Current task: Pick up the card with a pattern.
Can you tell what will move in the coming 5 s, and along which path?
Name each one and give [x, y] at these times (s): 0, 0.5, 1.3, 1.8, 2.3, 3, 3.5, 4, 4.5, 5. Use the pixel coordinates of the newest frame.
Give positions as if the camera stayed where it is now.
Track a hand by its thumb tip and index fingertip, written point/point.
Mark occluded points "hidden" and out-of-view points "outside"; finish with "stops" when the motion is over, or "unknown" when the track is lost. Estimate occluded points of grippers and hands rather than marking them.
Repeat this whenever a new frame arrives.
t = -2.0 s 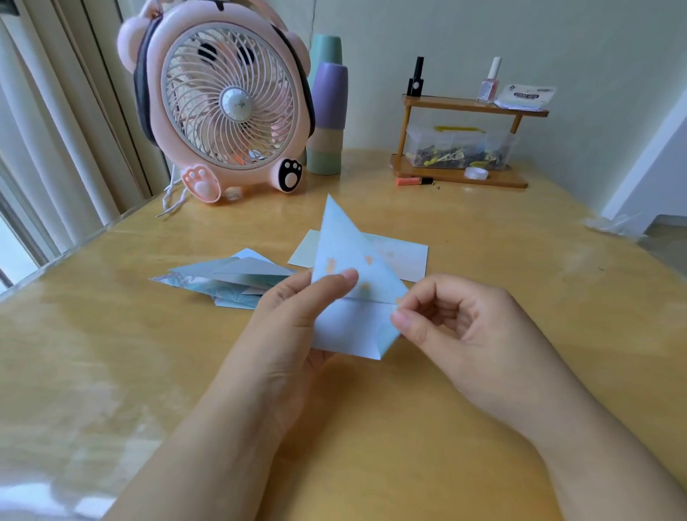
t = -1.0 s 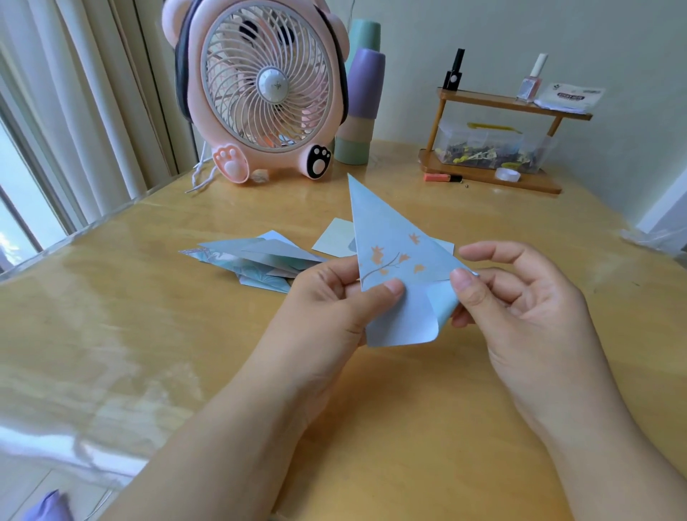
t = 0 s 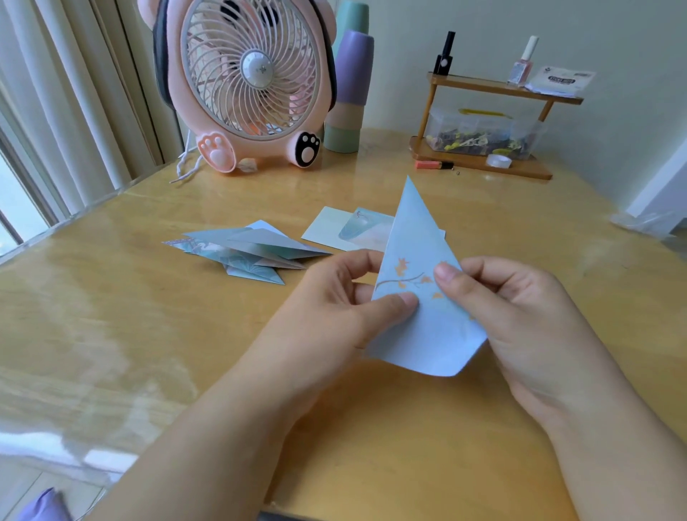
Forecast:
light blue card with orange leaf print: [425, 292] [433, 293] [463, 357] [434, 334] [417, 330] [411, 321] [384, 362] [370, 401] [368, 398] [370, 389]
left hand: [418, 300]/[424, 281] [409, 280]/[402, 305] [441, 328]/[418, 350] [423, 309]/[386, 326] [400, 308]/[386, 317] [394, 310]/[382, 315] [362, 332]/[356, 344] [353, 366]/[349, 368] [355, 364]/[350, 365] [359, 353]/[351, 359]
right hand: [429, 270]/[423, 288] [431, 274]/[433, 289] [456, 254]/[464, 281] [427, 315]/[408, 318] [440, 321]/[471, 357] [430, 330]/[441, 358] [418, 325]/[434, 338] [397, 377]/[412, 398] [414, 319]/[412, 335] [401, 429]/[422, 453]

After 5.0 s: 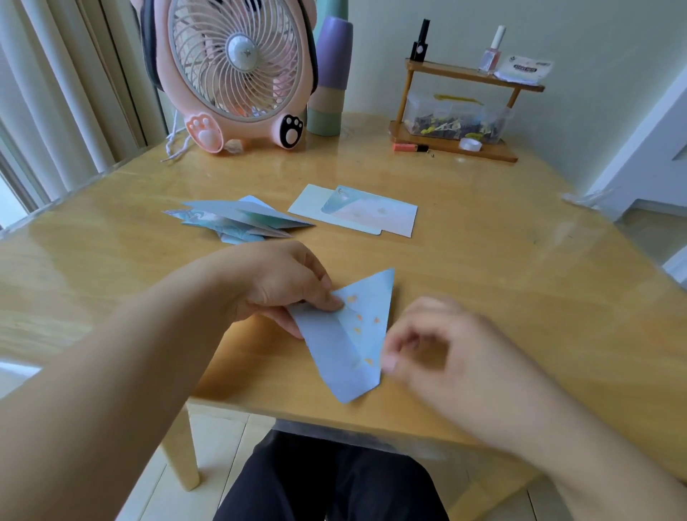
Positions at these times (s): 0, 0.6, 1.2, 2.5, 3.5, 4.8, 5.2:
light blue card with orange leaf print: [348, 331] [377, 217] [350, 200] [343, 226] [342, 241] stops
left hand: [338, 303]/[332, 306] [362, 208]/[333, 176] [359, 222]/[326, 164] [369, 247]/[380, 225] [364, 236]/[381, 226] [380, 257]/[383, 225] [380, 256]/[378, 231]
right hand: [370, 350]/[386, 366] [401, 230]/[396, 247] [377, 246]/[380, 247] [402, 236]/[387, 241] [390, 240]/[385, 259] [406, 217]/[397, 251] [382, 249]/[389, 269]

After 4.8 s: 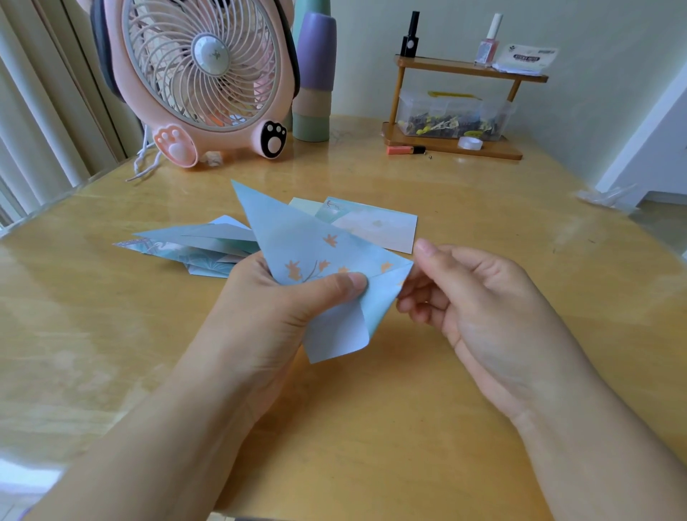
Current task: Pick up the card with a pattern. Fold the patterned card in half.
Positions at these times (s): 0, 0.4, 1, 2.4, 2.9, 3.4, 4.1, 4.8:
light blue card with orange leaf print: [325, 269] [327, 272] [323, 273] [336, 338] [327, 359] [321, 367] stops
left hand: [375, 293]/[376, 252] [375, 293]/[372, 258] [359, 292]/[371, 263] [360, 405]/[349, 402] [327, 378]/[322, 398] [289, 386]/[287, 407] [278, 389]/[277, 415] [283, 421]/[310, 379]
right hand: [405, 239]/[396, 284] [376, 285]/[387, 310] [361, 287]/[378, 308] [355, 393]/[367, 410] [359, 392]/[372, 412] [357, 391]/[372, 411] [367, 394]/[385, 412] [347, 411]/[361, 408]

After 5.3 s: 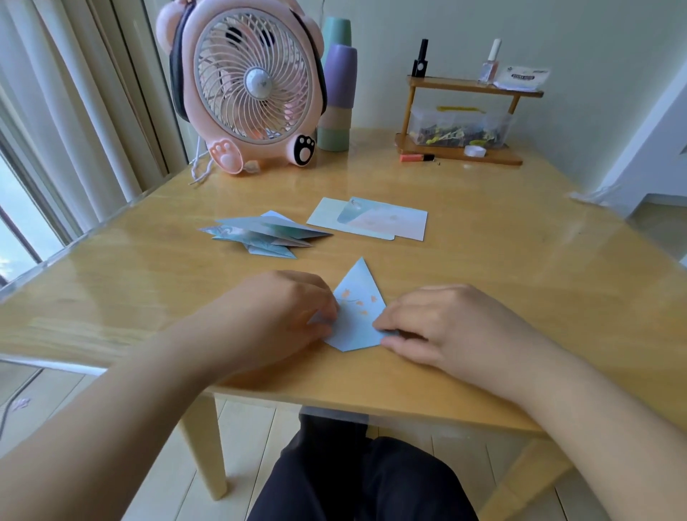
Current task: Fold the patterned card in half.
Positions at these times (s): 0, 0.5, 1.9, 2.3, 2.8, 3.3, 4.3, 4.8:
light blue card with orange leaf print: [355, 309] [351, 309] [356, 313] [373, 318] [371, 312] [394, 273] [394, 300] [357, 327]
left hand: [329, 328]/[336, 325] [345, 342]/[344, 322] [341, 307]/[321, 322] [348, 306]/[382, 290] [381, 311]/[385, 295] [399, 245]/[392, 259] [393, 270]/[393, 293] [382, 301]/[371, 314]
right hand: [383, 336]/[380, 339] [375, 326]/[393, 341] [391, 315]/[411, 336] [396, 310]/[410, 333] [398, 311]/[409, 320] [402, 227]/[410, 239] [400, 264]/[415, 291] [387, 304]/[399, 315]

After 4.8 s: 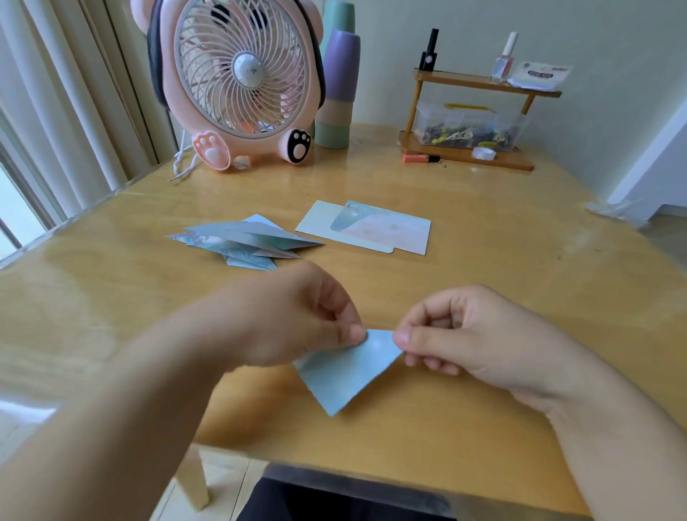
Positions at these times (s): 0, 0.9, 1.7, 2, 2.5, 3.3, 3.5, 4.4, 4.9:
light blue card with orange leaf print: [343, 367] [338, 383] [312, 367] [299, 356] [316, 369] [354, 318] [368, 363] [374, 363] [289, 252]
left hand: [375, 335]/[361, 352] [348, 375]/[334, 383] [274, 362]/[266, 387] [288, 357]/[277, 375] [290, 355]/[273, 381] [259, 333]/[244, 320] [298, 343]/[304, 347] [331, 354]/[325, 339] [250, 241]/[245, 230]
right hand: [381, 340]/[394, 356] [354, 376]/[359, 392] [356, 375]/[364, 398] [288, 375]/[302, 399] [383, 378]/[392, 400] [403, 319]/[392, 318] [441, 373]/[403, 369] [393, 361]/[416, 348] [343, 267]/[344, 258]

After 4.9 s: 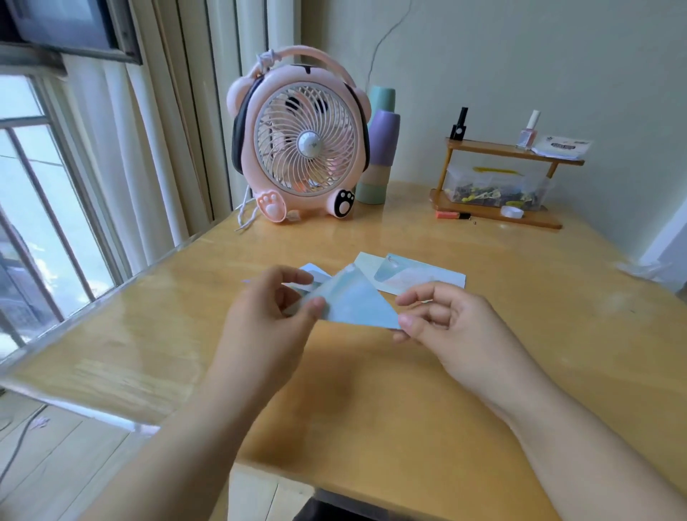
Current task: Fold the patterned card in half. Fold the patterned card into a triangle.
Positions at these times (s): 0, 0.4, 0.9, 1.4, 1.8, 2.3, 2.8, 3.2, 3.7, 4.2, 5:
light blue card with orange leaf print: [352, 303] [324, 287] [304, 281] stops
teal and pale pink patterned card: [421, 275] [418, 278] [409, 290] [410, 291] [477, 267] [443, 279] [455, 259] [439, 333] [440, 334] [441, 326] [456, 334]
left hand: [318, 292]/[316, 283] [298, 283]/[298, 277] [336, 293]/[340, 282] [371, 308]/[384, 292] [422, 302]/[443, 235] [461, 302]/[460, 265] [454, 292]/[421, 296] [418, 262]/[401, 253] [461, 322]/[453, 282] [448, 301]/[455, 288] [465, 315]/[465, 296]
right hand: [395, 318]/[397, 310] [425, 283]/[444, 255] [430, 272]/[435, 271] [426, 308]/[439, 276] [505, 269]/[505, 241] [506, 316]/[484, 285] [529, 280]/[496, 287] [491, 323]/[500, 319] [479, 320]/[482, 291] [473, 293]/[472, 282] [483, 294]/[488, 303]

